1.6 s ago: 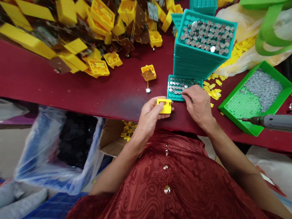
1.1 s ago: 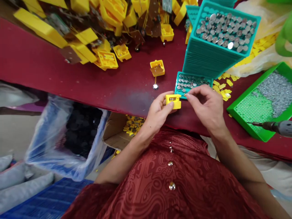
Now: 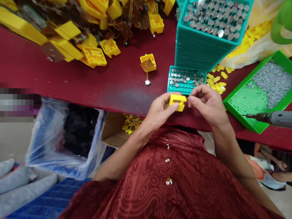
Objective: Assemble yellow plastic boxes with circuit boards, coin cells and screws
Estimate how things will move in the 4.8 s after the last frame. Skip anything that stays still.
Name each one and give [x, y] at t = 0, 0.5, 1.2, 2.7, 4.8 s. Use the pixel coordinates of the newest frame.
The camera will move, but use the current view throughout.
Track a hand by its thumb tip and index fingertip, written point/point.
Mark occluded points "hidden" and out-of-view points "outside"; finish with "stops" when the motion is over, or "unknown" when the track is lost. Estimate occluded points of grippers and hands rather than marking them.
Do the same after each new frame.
yellow plastic box: [178, 102] [179, 106] [182, 100] [187, 106] [221, 111]
grey electric screwdriver: [278, 119] [278, 119] [278, 119] [278, 119] outside
small yellow battery cover: hidden hidden [208, 108] [190, 105] hidden
silver coin cells: [177, 102] [177, 104] [182, 96] hidden hidden
left hand: [184, 104]/[181, 96] [183, 105]/[182, 99] [189, 99]/[186, 96] [188, 109]/[190, 97] [217, 116]/[227, 110]
right hand: [182, 99]/[190, 98] [186, 104]/[187, 105] [207, 110]/[206, 110] [191, 106]/[196, 106] [274, 102]/outside

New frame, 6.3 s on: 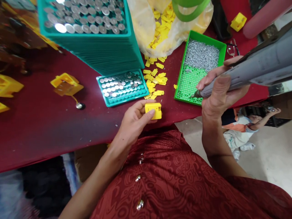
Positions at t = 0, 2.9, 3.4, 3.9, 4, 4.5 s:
yellow plastic box: [153, 111] [169, 117] [109, 149] hidden hidden hidden
yellow plastic box with wired circuit board: [67, 85] [67, 85] [67, 85] [67, 85] [67, 85] [59, 86]
grey electric screwdriver: [249, 70] hidden hidden [214, 82] stops
left hand: [159, 109]/[155, 102] [168, 113]/[171, 108] [113, 147]/[117, 144] [37, 138]/[53, 132] [33, 113]/[39, 97] [63, 96]/[69, 80]

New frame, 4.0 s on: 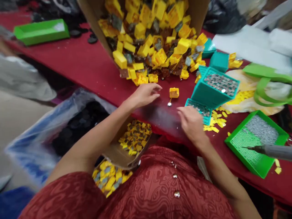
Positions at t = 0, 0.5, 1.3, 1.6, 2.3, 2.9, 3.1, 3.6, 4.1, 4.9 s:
yellow plastic box with wired circuit board: [174, 92] [170, 95] [167, 118] [173, 132] [180, 139] [183, 141] [183, 134] [187, 135] stops
left hand: [156, 99]/[159, 94] [170, 100]/[175, 95] [174, 120]/[172, 120] [172, 122]/[176, 128] [180, 134]/[185, 136] [185, 140]/[187, 135] [188, 135]/[188, 132] [189, 136]/[191, 133] [193, 140]/[192, 131] [197, 141]/[191, 132]
right hand: [177, 116]/[174, 115] [167, 108]/[166, 106] [183, 120]/[179, 117] [191, 136]/[188, 133] [193, 136]/[190, 134] [193, 138]/[189, 136] [194, 138]/[191, 137] [196, 136]/[194, 135] [192, 140]/[190, 139] [203, 143]/[200, 135]

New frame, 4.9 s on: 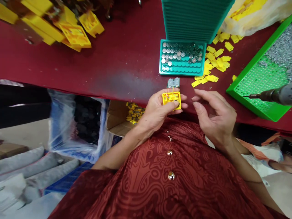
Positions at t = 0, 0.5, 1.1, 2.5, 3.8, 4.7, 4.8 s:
yellow plastic box with wired circuit board: [172, 100] [170, 112] [141, 113] [156, 107] [163, 97] [167, 98] [166, 97]
left hand: [186, 103]/[178, 92] [182, 115]/[178, 102] [140, 119]/[150, 100] [154, 109]/[156, 92] [172, 107]/[167, 84] [172, 107]/[171, 83] [171, 107]/[170, 82]
right hand: [195, 102]/[189, 93] [176, 83]/[181, 91] [148, 114]/[140, 117] [163, 105]/[158, 108] [169, 97]/[161, 97] [176, 98]/[169, 100] [175, 100]/[171, 103]

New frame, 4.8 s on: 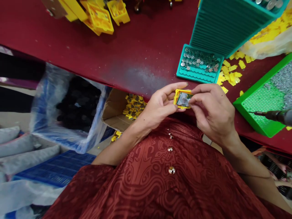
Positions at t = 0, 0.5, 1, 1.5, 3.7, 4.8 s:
yellow plastic box with wired circuit board: [183, 99] [182, 99] [184, 95] [185, 94] [199, 95] [209, 99]
grey electric screwdriver: [282, 116] [282, 116] [282, 116] [282, 116] hidden outside
left hand: [187, 109]/[187, 86] [189, 106]/[186, 86] [191, 105]/[188, 83] [192, 106]/[190, 83] [212, 98]/[206, 87] [220, 99]/[211, 91]
right hand: [192, 103]/[188, 105] [192, 98]/[186, 96] [192, 96]/[184, 99] [192, 96]/[184, 100] unknown

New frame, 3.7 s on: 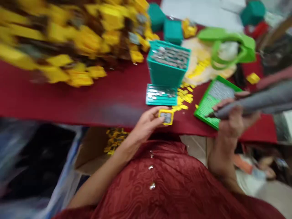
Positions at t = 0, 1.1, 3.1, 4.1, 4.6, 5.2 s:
yellow plastic box with wired circuit board: [166, 117] [176, 118] [182, 126] [166, 114] [160, 116] [156, 113]
grey electric screwdriver: hidden [258, 101] hidden hidden [240, 110] [240, 110]
left hand: [173, 117]/[170, 110] [181, 117]/[177, 111] [183, 126]/[185, 121] [168, 111]/[173, 107] [160, 101]/[168, 107] [155, 103]/[161, 106]

